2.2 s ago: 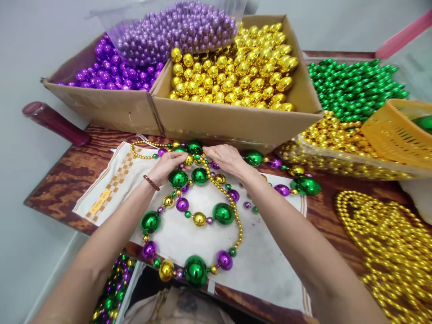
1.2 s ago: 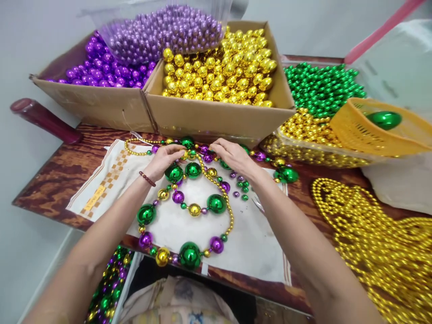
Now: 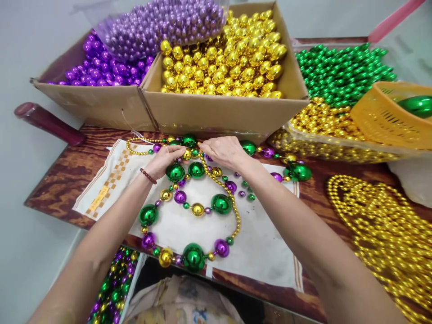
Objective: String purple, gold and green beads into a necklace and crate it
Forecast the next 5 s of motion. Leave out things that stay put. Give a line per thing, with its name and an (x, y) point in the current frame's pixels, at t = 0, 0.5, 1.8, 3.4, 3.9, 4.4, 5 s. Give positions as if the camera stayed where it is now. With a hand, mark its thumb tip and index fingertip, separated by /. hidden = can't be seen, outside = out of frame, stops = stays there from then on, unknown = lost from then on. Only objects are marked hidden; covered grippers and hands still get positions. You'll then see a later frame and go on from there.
purple, gold and green bead necklace: (191, 210) (191, 209) (189, 210) (234, 147) (159, 195) (123, 218) (135, 229)
left hand: (191, 150)/(191, 150) (192, 151)/(190, 152) (184, 178)/(184, 160) (130, 243)/(150, 218) unknown
right hand: (200, 144)/(206, 153) (198, 146)/(206, 153) (224, 199)/(225, 199) unknown

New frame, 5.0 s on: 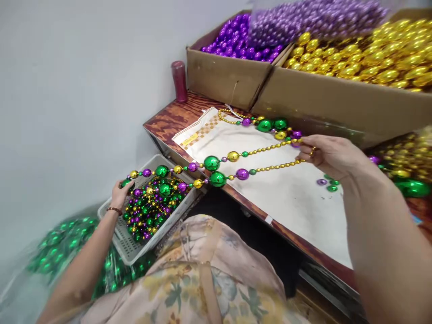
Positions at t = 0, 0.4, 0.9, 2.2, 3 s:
purple, gold and green bead necklace: (213, 171) (198, 178) (175, 188) (152, 197) (155, 198)
left hand: (135, 181)/(130, 181) (131, 195)/(125, 195) (124, 212)/(116, 215) (116, 222)/(112, 225) (139, 202)/(134, 200)
right hand: (294, 141)/(304, 143) (262, 146)/(267, 148) (199, 156)/(200, 159) (166, 162)/(167, 165) (195, 200)/(191, 199)

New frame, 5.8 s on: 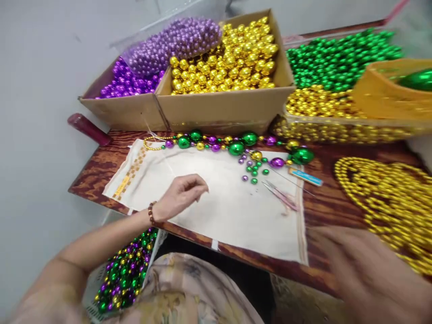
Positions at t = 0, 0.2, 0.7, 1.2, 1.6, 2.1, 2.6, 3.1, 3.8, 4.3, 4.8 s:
small gold bead strand: hidden (321, 234) (267, 251) (261, 248) (258, 246) (254, 231) (266, 229) (250, 218) (249, 217) (248, 221) (243, 210)
left hand: (205, 186)/(203, 192) (245, 207)/(242, 212) (269, 213)/(263, 217) (261, 217)/(260, 220) (254, 209)/(253, 214) (255, 214)/(251, 220) (261, 208)/(263, 207) (250, 201)/(251, 208) (251, 194)/(246, 201) (249, 197)/(243, 204) (232, 187)/(229, 193)
right hand: (305, 238)/(299, 236) (260, 240)/(255, 245) (272, 209)/(272, 213) (270, 204)/(270, 208) (275, 204)/(273, 204) (260, 217)/(253, 220) (279, 214)/(266, 203) (255, 210)/(247, 201) (263, 196)/(261, 199) (278, 194)/(276, 197) (228, 203)/(224, 197)

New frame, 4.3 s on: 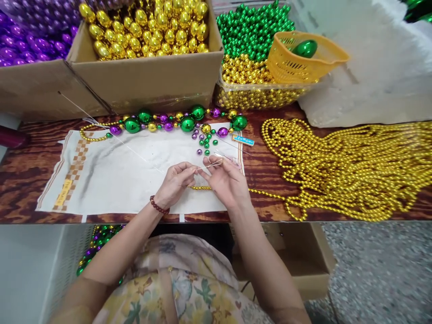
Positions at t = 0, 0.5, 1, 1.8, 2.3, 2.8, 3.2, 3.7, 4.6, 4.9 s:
small gold bead strand: (201, 188) (197, 180) (193, 192) (229, 219) (119, 223) (128, 210) (139, 216) (142, 215) (133, 219) (136, 219)
left hand: (199, 166)/(196, 175) (182, 161)/(181, 167) unknown
right hand: (221, 158)/(221, 161) (184, 178)/(181, 173) (182, 195)/(183, 181) (369, 213)/(345, 212) (196, 245)/(195, 245) (185, 219)/(186, 217) (188, 217)/(192, 210) (186, 216)/(191, 210) (182, 218)/(183, 221) (179, 219)/(180, 220)

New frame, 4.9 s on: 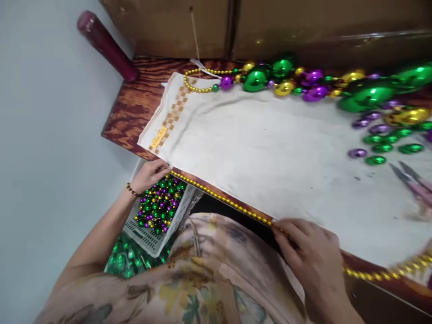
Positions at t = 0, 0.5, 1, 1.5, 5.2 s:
small gold bead strand: (217, 195) (211, 193) (220, 196) (288, 188) (184, 84)
left hand: (169, 170)/(166, 172) (169, 168)/(164, 173) (167, 171)/(162, 171) (192, 142)/(189, 138) (349, 115)/(393, 62)
right hand: (276, 226)/(271, 225) (271, 222)/(268, 224) (274, 223)/(270, 227) (334, 228)/(325, 227) unknown

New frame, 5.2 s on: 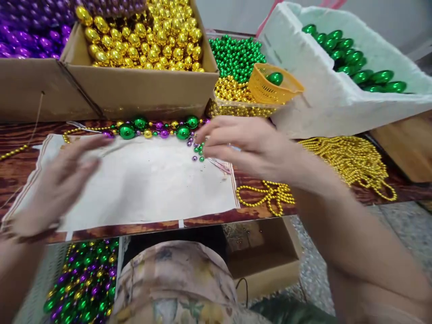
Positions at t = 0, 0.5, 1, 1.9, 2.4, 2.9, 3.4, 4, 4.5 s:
pink thread snips: (219, 166) (219, 166) (226, 157) (224, 180) (221, 176) (160, 173) (139, 171) (225, 162) (226, 165)
thin white thread: hidden (181, 163) (172, 145) (174, 141) (160, 159) (134, 183) (128, 178) (136, 179) (199, 179)
left hand: (122, 161)/(133, 138) (180, 156)/(179, 163) (169, 141)/(170, 145) (169, 137)/(172, 142) (157, 154)/(158, 158) (133, 176)/(129, 175) (129, 175)/(126, 177) (166, 182)/(163, 185) (196, 178)/(196, 179)
right hand: (210, 145)/(210, 160) (223, 155)/(223, 158) (227, 160)/(226, 162) (226, 183)/(226, 181) (222, 179)/(220, 176) (163, 175)/(160, 173) (145, 169)/(143, 171) (221, 164)/(221, 160) (209, 173)/(206, 175)

